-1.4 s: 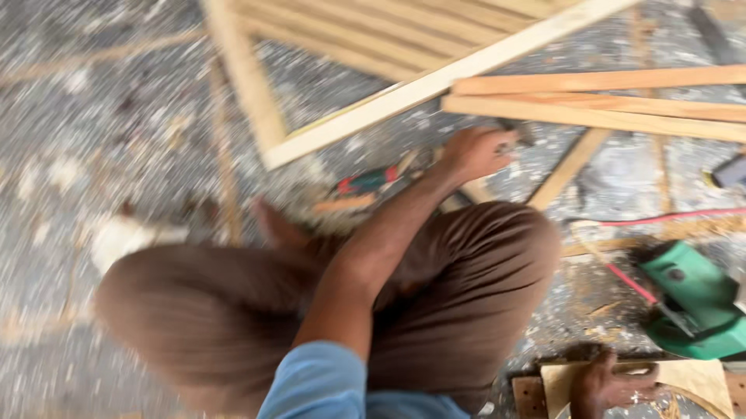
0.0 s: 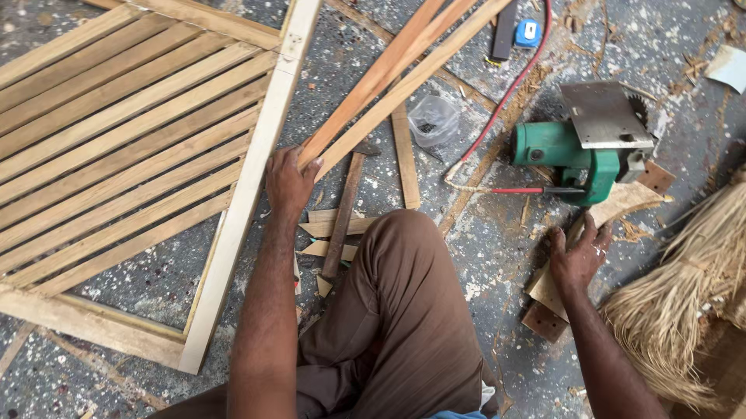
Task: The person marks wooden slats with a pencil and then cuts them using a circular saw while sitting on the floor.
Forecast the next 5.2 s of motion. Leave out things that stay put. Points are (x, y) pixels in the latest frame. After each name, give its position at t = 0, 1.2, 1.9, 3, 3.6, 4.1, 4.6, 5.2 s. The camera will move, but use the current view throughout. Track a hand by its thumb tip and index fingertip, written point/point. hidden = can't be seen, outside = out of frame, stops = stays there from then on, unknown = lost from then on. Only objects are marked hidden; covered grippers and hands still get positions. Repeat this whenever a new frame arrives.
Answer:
long reddish wooden slat: (373, 79) (361, 86) (361, 86) (398, 40) (374, 70) (396, 79) (376, 129) (365, 146)
short angle-cut wooden piece: (404, 157) (404, 157) (442, 168) (334, 119) (396, 195) (430, 266) stops
left hand: (319, 162)/(299, 147) (312, 158)/(296, 143) (308, 160)/(294, 143) (308, 157)/(292, 142) (310, 156)/(295, 139) (282, 182)/(276, 185) (267, 298)/(244, 275) (268, 291)/(257, 285)
right hand: (556, 230)/(591, 213) (494, 213)/(497, 199) (445, 204)/(448, 174) (368, 93)/(340, 83) (445, 207)/(437, 191) (425, 176)/(435, 154) (360, 146)/(363, 142) (382, 130)/(375, 120)

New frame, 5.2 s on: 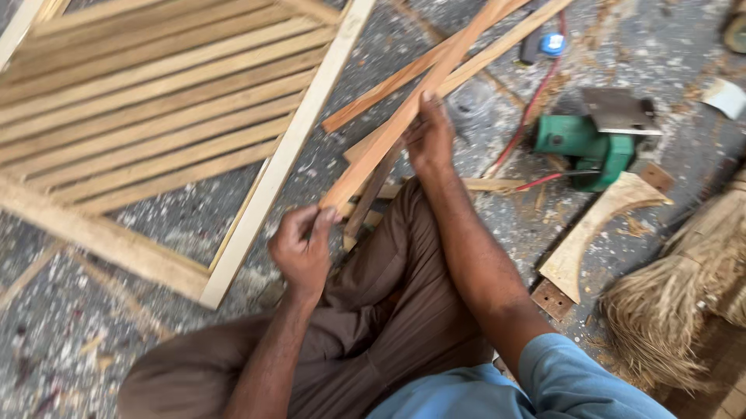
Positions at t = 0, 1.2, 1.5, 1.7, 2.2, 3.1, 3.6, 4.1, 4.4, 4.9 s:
long reddish wooden slat: (414, 105) (420, 105) (427, 100) (417, 102) (428, 81) (348, 114) (343, 124) (439, 99) (412, 110) (397, 104)
left hand: (331, 211)/(322, 205) (323, 215)/(315, 197) (331, 215)/(319, 196) (330, 212)/(313, 191) (303, 198)/(290, 178) (120, 194)/(109, 183) (128, 192)/(116, 181) (149, 210)/(145, 202) (143, 221)/(145, 213) (176, 218)/(178, 216)
right hand: (429, 93)/(421, 87) (428, 88)/(418, 80) (431, 90)/(421, 81) (428, 87)/(416, 80) (414, 88)/(407, 81) (384, 112)/(388, 86) (394, 115)/(400, 104) (404, 129)/(404, 108) (388, 131)/(386, 114) (380, 110)/(379, 95)

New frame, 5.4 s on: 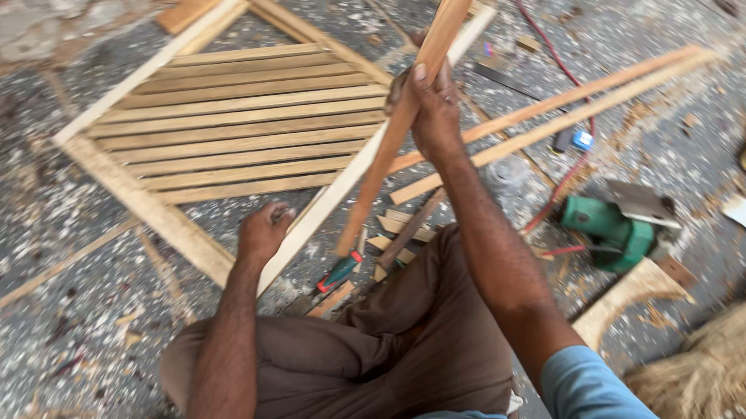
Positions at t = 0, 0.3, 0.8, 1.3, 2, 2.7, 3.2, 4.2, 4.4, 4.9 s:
long reddish wooden slat: (422, 76) (342, 42) (307, 156) (336, 158) (314, 182) (303, 209) (261, 303) (290, 274) (283, 289) (299, 168)
left hand: (292, 217)/(285, 209) (254, 178)/(256, 170) (207, 175)/(213, 173) (216, 177)/(222, 175) (138, 217)/(165, 196) (87, 248)/(103, 228) (108, 257)/(121, 239) (114, 257)/(125, 236) (111, 259)/(119, 237) (138, 211)/(145, 203)
right hand: (418, 68)/(414, 38) (343, 68)/(343, 32) (359, 162)/(348, 136) (384, 154)/(385, 143) (346, 179)/(351, 171) (505, 203)/(523, 209) (419, 390)/(407, 354) (410, 374)/(407, 339) (391, 386)/(400, 351) (478, 124)/(479, 125)

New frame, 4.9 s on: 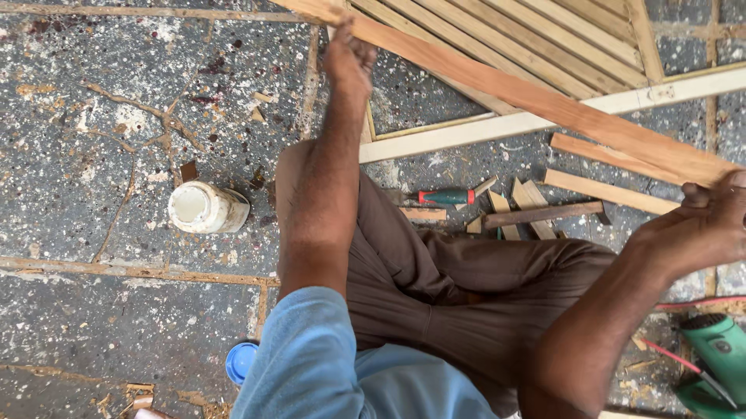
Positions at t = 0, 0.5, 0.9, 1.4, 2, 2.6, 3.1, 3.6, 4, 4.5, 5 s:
long reddish wooden slat: (507, 87) (473, 71) (505, 100) (517, 110) (506, 110) (533, 126) (537, 129) (525, 134) (527, 134) (524, 133) (530, 138)
long pale wooden slat: (629, 198) (629, 198) (629, 198) (629, 198) (629, 198) (629, 198) (629, 198) (629, 198) (742, 188) (742, 211) outside
left hand: (347, 22)/(354, 20) (417, 34)/(413, 36) (422, 34)/(422, 37) (416, 36)/(421, 39) (417, 53)/(421, 58) (427, 68)/(429, 74) (424, 69)/(424, 74) (422, 73)/(422, 77) (416, 72)/(415, 77) (413, 72)/(412, 78) (406, 74)/(402, 79)
right hand: (737, 183)/(736, 186) (595, 140)/(620, 126) (540, 136)/(543, 129) (556, 144)/(555, 162) (588, 182)/(603, 160) (610, 186)/(624, 166) (621, 181)/(625, 166) (564, 187)/(559, 171) (566, 197)/(563, 183) (572, 219)/(559, 200) (582, 224)/(562, 204)

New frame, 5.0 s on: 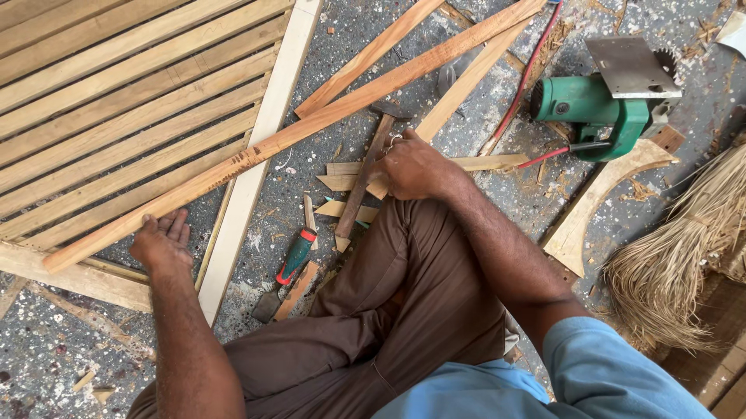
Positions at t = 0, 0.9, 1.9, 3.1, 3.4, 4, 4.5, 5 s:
long reddish wooden slat: (303, 129) (302, 131) (311, 126) (289, 133) (295, 128) (281, 151) (267, 167) (265, 169)
long pale wooden slat: (469, 79) (516, 48) (494, 90) stops
teal pencil: (361, 225) (361, 225) hidden (284, 124) (283, 135) (317, 154) (339, 169) (342, 167)
left hand: (145, 221)/(155, 218) (151, 207)/(163, 202) (164, 191)/(172, 187) (173, 176)/(113, 179) (147, 206)/(115, 191) (139, 219)/(101, 212) (131, 220)/(103, 212) (131, 222)/(102, 213)
right hand: (396, 180)/(368, 180) (462, 128)/(451, 110) (346, 193)/(355, 178) (286, 132)/(277, 115) (292, 139)/(285, 126) (306, 157)/(304, 141) (325, 174)/(323, 155) (330, 177)/(327, 154)

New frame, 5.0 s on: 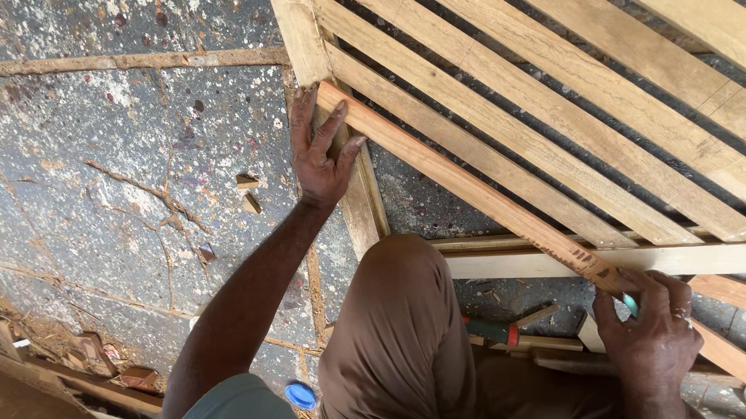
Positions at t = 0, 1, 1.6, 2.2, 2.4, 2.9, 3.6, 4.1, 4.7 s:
long reddish wooden slat: (559, 247) (542, 248) (582, 258) (555, 253) (558, 251) (639, 276) (673, 266) (619, 253) (569, 251)
teal pencil: (629, 304) (647, 314) (645, 322) (659, 327) (669, 329) (741, 361) (707, 378) outside (714, 396)
left hand: (365, 138)/(346, 105) (362, 146)/(348, 115) (366, 135)/(355, 109) (361, 142)/(350, 117) (366, 145)/(354, 119) (379, 142)/(358, 108) (387, 134)/(376, 108) (391, 140)/(380, 117) (382, 146)/(368, 126)
right hand: (601, 291)/(638, 274) (619, 299)/(649, 294) (617, 298)/(655, 285) (620, 303)/(657, 297) (627, 308)/(667, 299) (704, 333)/(737, 331) (687, 366)/outside outside (694, 366)/(723, 363)

